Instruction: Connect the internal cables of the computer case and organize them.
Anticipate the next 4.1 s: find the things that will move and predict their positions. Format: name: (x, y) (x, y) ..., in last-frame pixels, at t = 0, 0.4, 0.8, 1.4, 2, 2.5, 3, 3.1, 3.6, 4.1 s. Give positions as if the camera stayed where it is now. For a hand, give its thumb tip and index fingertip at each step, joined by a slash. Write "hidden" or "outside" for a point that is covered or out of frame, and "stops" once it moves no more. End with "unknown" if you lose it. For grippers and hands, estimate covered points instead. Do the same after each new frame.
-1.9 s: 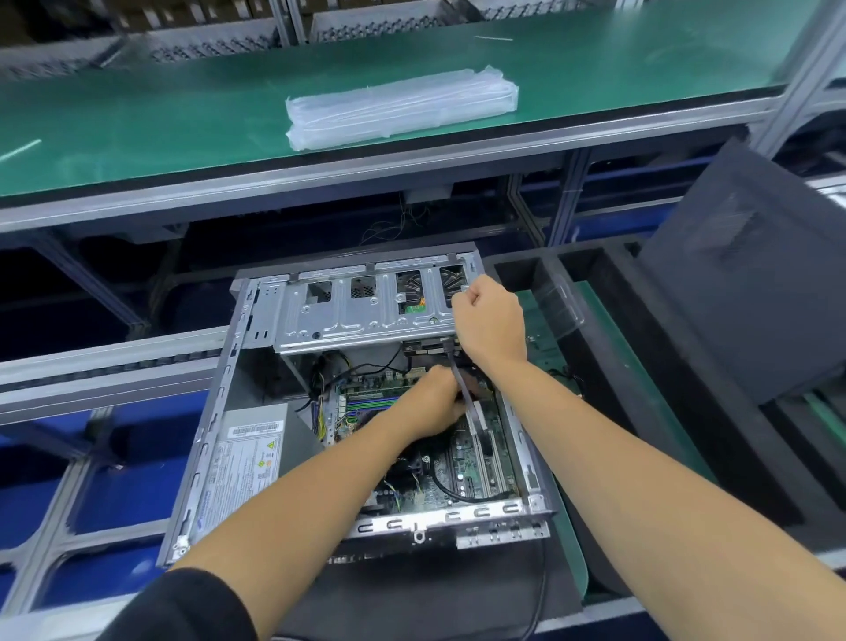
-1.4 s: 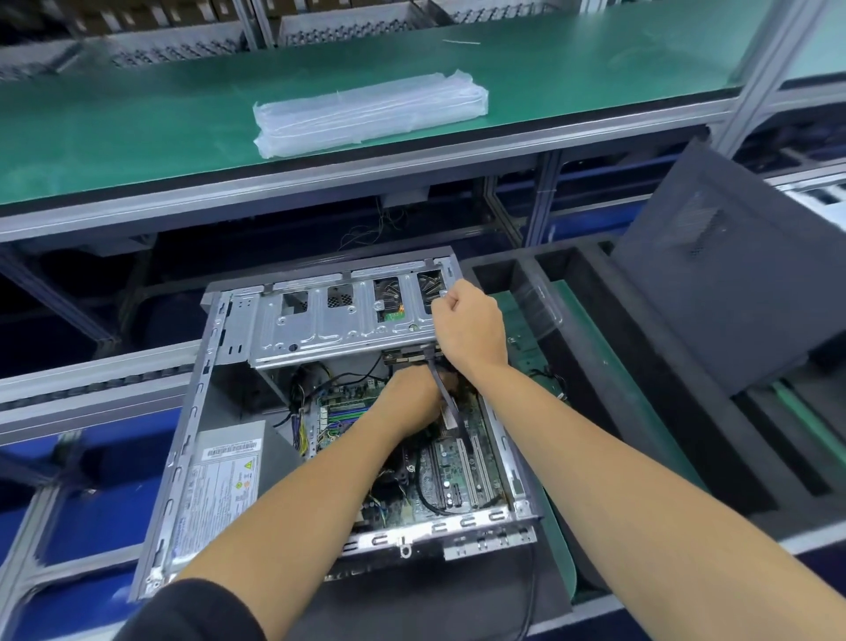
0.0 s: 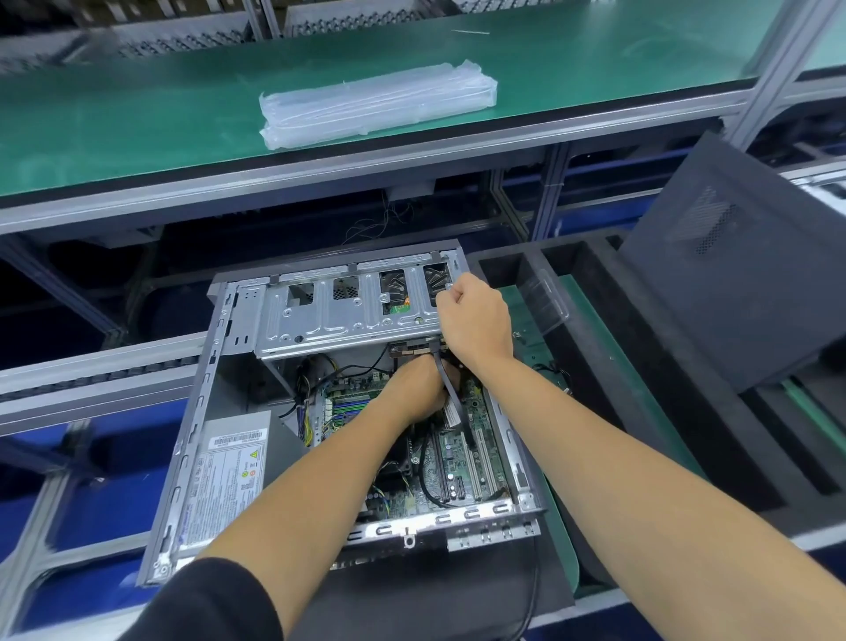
black multi-wire power cable: (553, 374) (553, 374) (553, 374) (553, 374) (559, 392) (563, 403) (562, 406) (571, 404) (580, 296) (572, 204)
left hand: (433, 384)/(436, 396) (434, 388)/(438, 392) (434, 385)/(435, 391) (436, 388)/(437, 388) (456, 338)/(441, 347) (557, 333)/(555, 332) (537, 323)/(537, 322) (539, 317)/(537, 318) (557, 289)/(560, 298) (479, 197)/(489, 214)
right hand: (450, 294)/(455, 307) (450, 294)/(454, 306) (450, 294)/(453, 307) (449, 294)/(453, 308) (516, 289)/(512, 297) (556, 361)/(555, 360) (540, 347)/(540, 345) (547, 334)/(559, 330) (576, 227)/(564, 229) (526, 104)/(560, 104)

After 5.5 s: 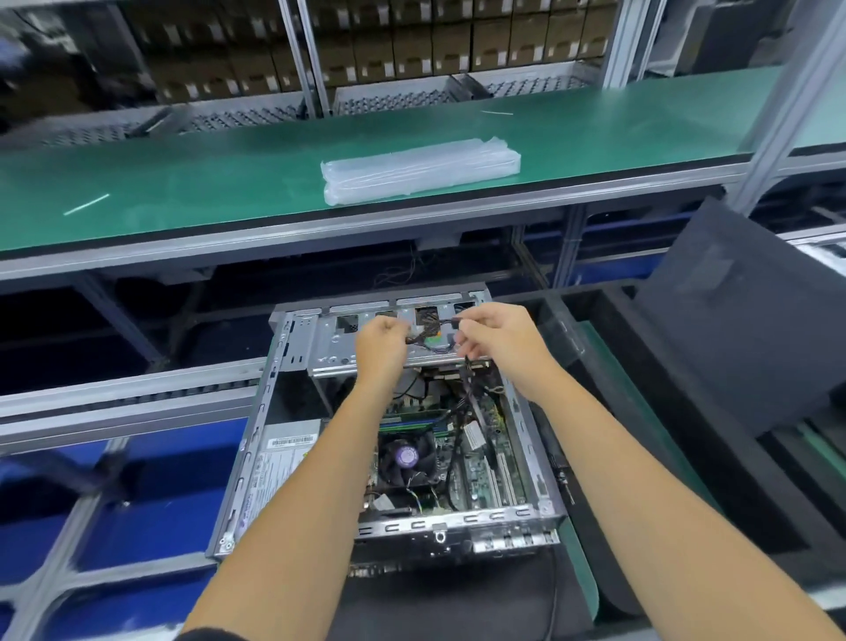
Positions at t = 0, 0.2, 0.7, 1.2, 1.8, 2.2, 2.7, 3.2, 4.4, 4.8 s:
black multi-wire power cable: (434, 330) (436, 340) (460, 376) (461, 414) (487, 423) (483, 429) (473, 438) (477, 458) (475, 442) (470, 446)
left hand: (402, 321)/(411, 326) (392, 355)/(394, 364) (384, 426)/(380, 425) (453, 416)/(455, 404) (486, 369)/(478, 355) (468, 383)/(485, 364) (470, 374)/(476, 370) (471, 387)/(474, 386) (470, 372)/(474, 366) (471, 369)/(472, 359)
right hand: (465, 324)/(455, 320) (477, 308)/(466, 311) (462, 333)/(455, 345) (450, 353)/(459, 381) (495, 359)/(478, 352) (489, 354)/(482, 348) (513, 315)/(494, 300) (491, 301)/(488, 307) stops

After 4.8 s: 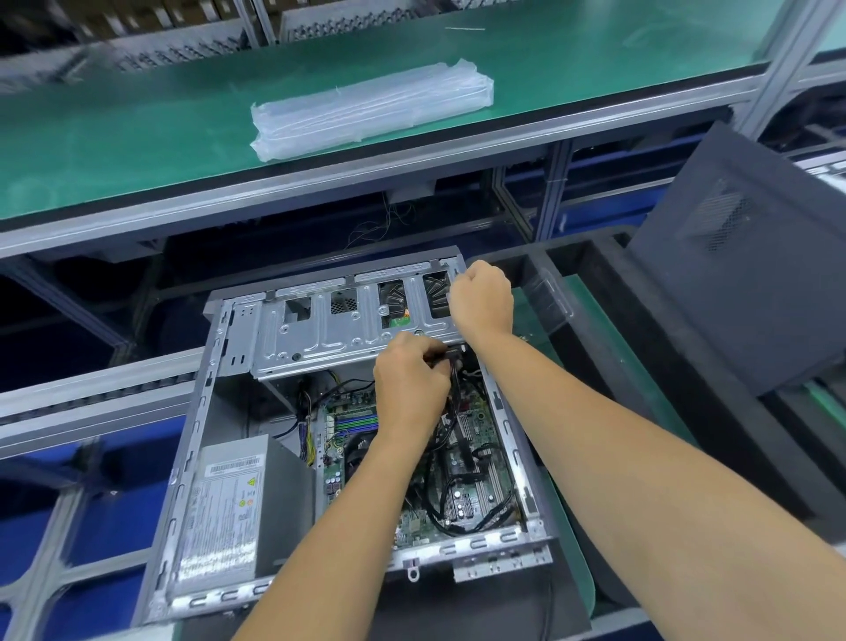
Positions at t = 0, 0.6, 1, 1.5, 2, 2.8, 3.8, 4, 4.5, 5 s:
black multi-wire power cable: (449, 443) (452, 440) (455, 439) (453, 438) (445, 476) (387, 405) (416, 423) stops
long round black cable: (431, 515) (431, 515) (431, 515) (431, 515) (431, 515) (431, 515) (451, 521) (444, 494) (423, 475) (422, 491)
left hand: (445, 357)/(446, 344) (444, 359)/(443, 356) (442, 362)/(441, 356) (442, 359)/(445, 360) (429, 456)/(419, 462) (392, 436)/(383, 362) (455, 508)/(458, 513) (433, 492)/(450, 491) (366, 416)/(372, 423) (437, 418)/(425, 421)

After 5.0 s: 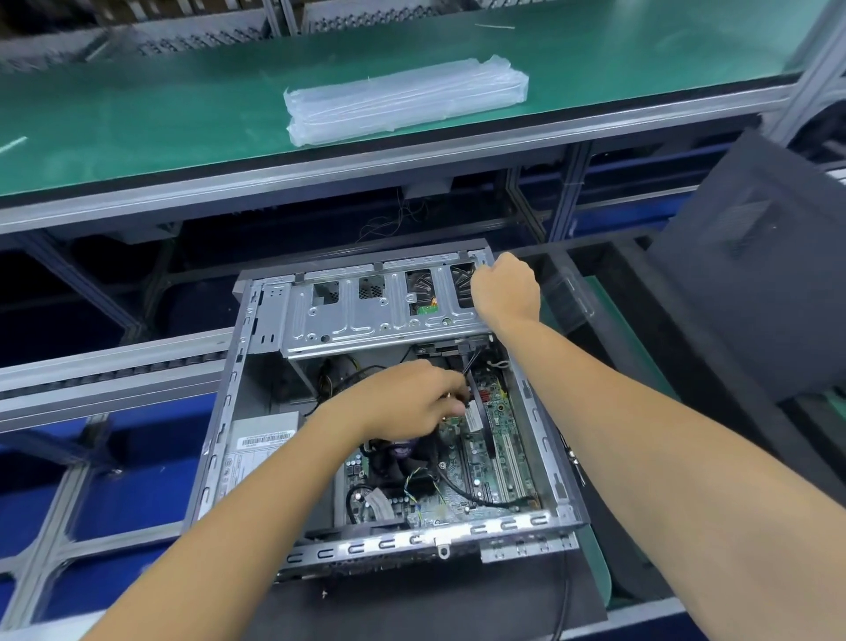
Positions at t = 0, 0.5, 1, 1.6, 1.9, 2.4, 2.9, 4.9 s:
black multi-wire power cable: (467, 366) (428, 366) (430, 365) (430, 363) (431, 368) stops
left hand: (466, 403)/(453, 406) (377, 381)/(378, 378) (411, 365)/(401, 378) (384, 373)/(379, 369) (382, 371)/(404, 358) (388, 377)/(389, 375) (389, 373)/(394, 373) (383, 376)/(379, 374)

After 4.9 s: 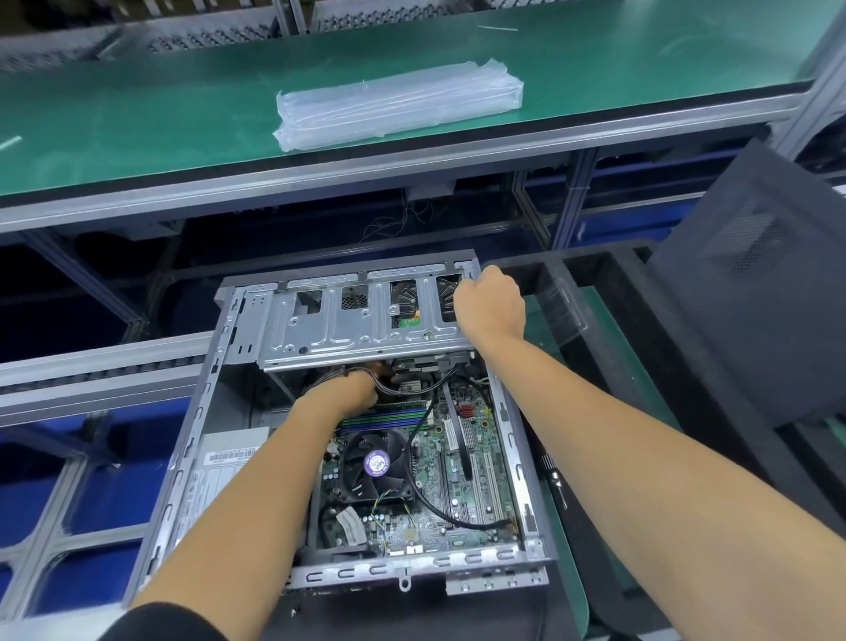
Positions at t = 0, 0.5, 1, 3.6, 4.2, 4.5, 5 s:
black multi-wire power cable: (404, 393) hidden hidden (408, 389) (378, 418) stops
thin black wire with white tag: hidden hidden hidden hidden hidden (363, 387) (357, 371)

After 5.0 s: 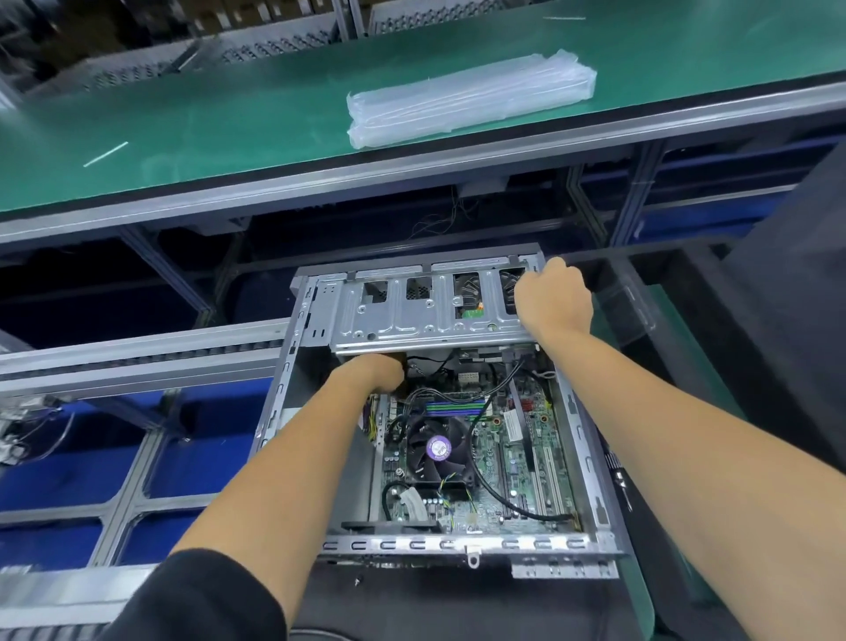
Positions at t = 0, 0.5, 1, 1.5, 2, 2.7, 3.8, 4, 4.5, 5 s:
thin black wire with white tag: (418, 359) (438, 366) (422, 375) (419, 373) (450, 375) (439, 390) (436, 376) (438, 365) (456, 374) (453, 372)
left hand: (385, 371)/(388, 385) (414, 364)/(419, 372) (395, 382)/(394, 393) (393, 379)/(392, 383) (416, 365)/(419, 387) (415, 379)/(403, 390) (403, 380)/(391, 392) (433, 379)/(421, 386) (458, 368)/(440, 387) (423, 386)/(439, 385)

